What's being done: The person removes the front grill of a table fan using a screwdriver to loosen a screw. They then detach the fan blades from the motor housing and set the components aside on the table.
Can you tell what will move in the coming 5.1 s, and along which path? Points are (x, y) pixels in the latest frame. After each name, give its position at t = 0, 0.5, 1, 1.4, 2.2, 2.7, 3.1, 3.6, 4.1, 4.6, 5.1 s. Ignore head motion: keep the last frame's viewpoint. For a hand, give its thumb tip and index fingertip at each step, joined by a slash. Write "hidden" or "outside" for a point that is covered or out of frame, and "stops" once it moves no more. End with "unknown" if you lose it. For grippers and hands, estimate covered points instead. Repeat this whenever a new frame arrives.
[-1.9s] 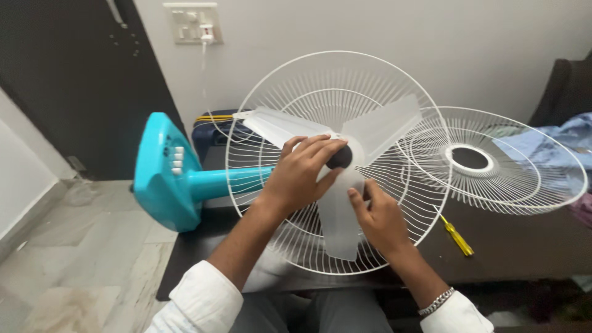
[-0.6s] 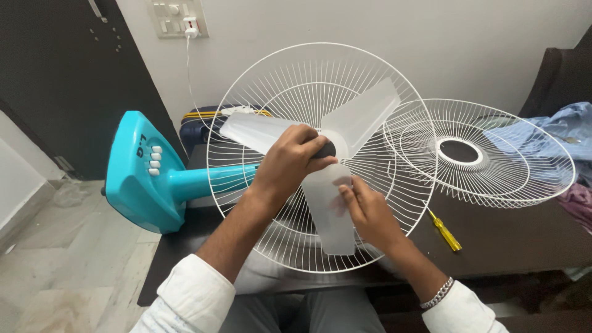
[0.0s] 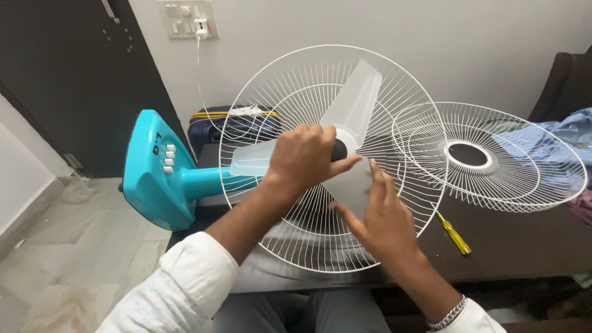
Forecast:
left hand: (358, 160)/(320, 148) (352, 148)/(327, 151) (346, 160)/(329, 146) (336, 168)/(325, 128) (344, 165)/(323, 113) (346, 181)/(338, 133) (327, 176)/(347, 140) (332, 180)/(303, 126) (307, 178)/(292, 157) (302, 175)/(294, 156) (300, 178)/(296, 157)
right hand: (336, 206)/(376, 163) (347, 212)/(374, 155) (395, 155)/(417, 140) (317, 237)/(332, 200) (340, 224)/(351, 203) (350, 201)/(364, 183) (357, 194)/(360, 179) (343, 171)/(338, 145) (327, 170)/(344, 144) (326, 167)/(339, 143) (321, 167)/(320, 151)

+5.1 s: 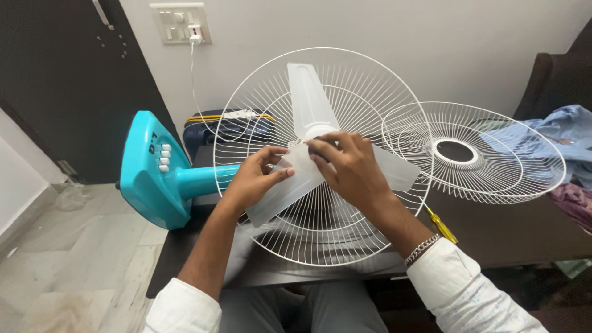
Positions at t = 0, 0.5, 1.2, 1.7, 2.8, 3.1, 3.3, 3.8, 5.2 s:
black round blade cap: (320, 151) (321, 148) (320, 148) (321, 150) (321, 148) (313, 142) (317, 150) (442, 145) hidden
left hand: (293, 173)/(288, 153) (292, 173)/(286, 154) (292, 173)/(287, 153) (292, 173)/(287, 153) (292, 173)/(287, 154) (294, 174)/(287, 154) (293, 173)/(286, 155) (304, 135)/(282, 109) (303, 131)/(288, 111)
right hand: (312, 161)/(311, 145) (313, 161)/(334, 143) (308, 160)/(320, 141) (318, 160)/(324, 135) (312, 159)/(328, 134) (309, 151)/(328, 139) (312, 161)/(322, 133) (430, 155)/(440, 133) (434, 158)/(443, 156)

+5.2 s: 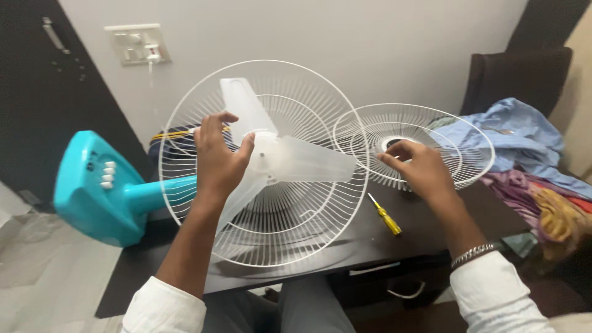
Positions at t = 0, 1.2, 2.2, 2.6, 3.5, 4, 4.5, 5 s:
translucent white three-blade propeller: (263, 154) (266, 150) (441, 140) (444, 128) (408, 143) stops
teal fan body with white rear grill: (216, 184) (216, 184) (216, 184) (216, 184) (216, 184) (224, 178) (226, 183) (230, 193)
left hand: (250, 140)/(234, 122) (274, 153)/(262, 146) (292, 159)/(288, 142) (282, 157)/(281, 150) (207, 156)/(195, 138) (183, 199)/(172, 189) (173, 190)/(177, 170) (182, 171)/(156, 153)
right hand: (377, 158)/(387, 156) (311, 152)/(321, 146) (484, 203)/(481, 198) (472, 158)/(475, 149) (404, 144)/(419, 141) (373, 165)/(367, 156) (382, 164)/(391, 129) (391, 144)/(378, 126)

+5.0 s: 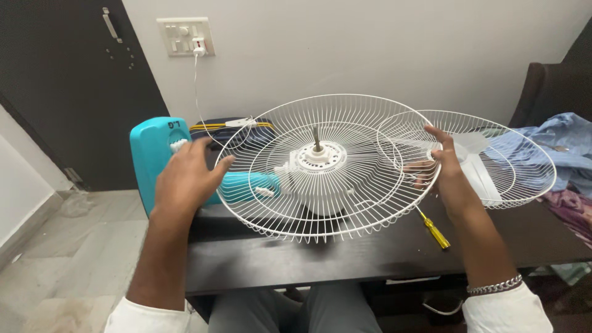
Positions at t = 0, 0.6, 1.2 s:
left hand: (230, 160)/(206, 142) (322, 166)/(313, 150) (321, 163)/(317, 149)
right hand: (439, 148)/(425, 129) (462, 151)/(438, 140) (424, 216)/(433, 209)

